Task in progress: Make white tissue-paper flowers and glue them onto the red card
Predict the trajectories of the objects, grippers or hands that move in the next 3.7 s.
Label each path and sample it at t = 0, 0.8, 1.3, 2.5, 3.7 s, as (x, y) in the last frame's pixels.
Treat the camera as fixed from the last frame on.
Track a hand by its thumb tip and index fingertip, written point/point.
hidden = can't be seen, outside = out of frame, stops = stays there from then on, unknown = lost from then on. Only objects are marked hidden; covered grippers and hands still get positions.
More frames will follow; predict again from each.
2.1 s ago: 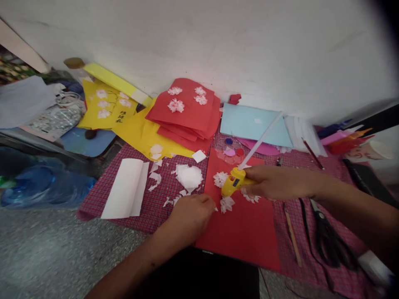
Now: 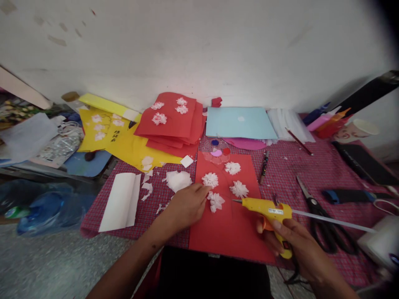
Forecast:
yellow hot glue gun: (272, 212) (293, 215) (316, 222) (272, 221) (209, 198)
small white tissue-paper petal: hidden hidden (179, 208) (184, 218) (203, 234)
left hand: (205, 199)/(210, 193) (199, 201)/(211, 188) (175, 209)/(182, 200) (182, 220)/(184, 220) (201, 236)/(204, 236)
right hand: (272, 218)/(261, 230) (297, 224)/(278, 220) (301, 235)/(283, 236) (272, 237)/(283, 266) (216, 208)/(223, 211)

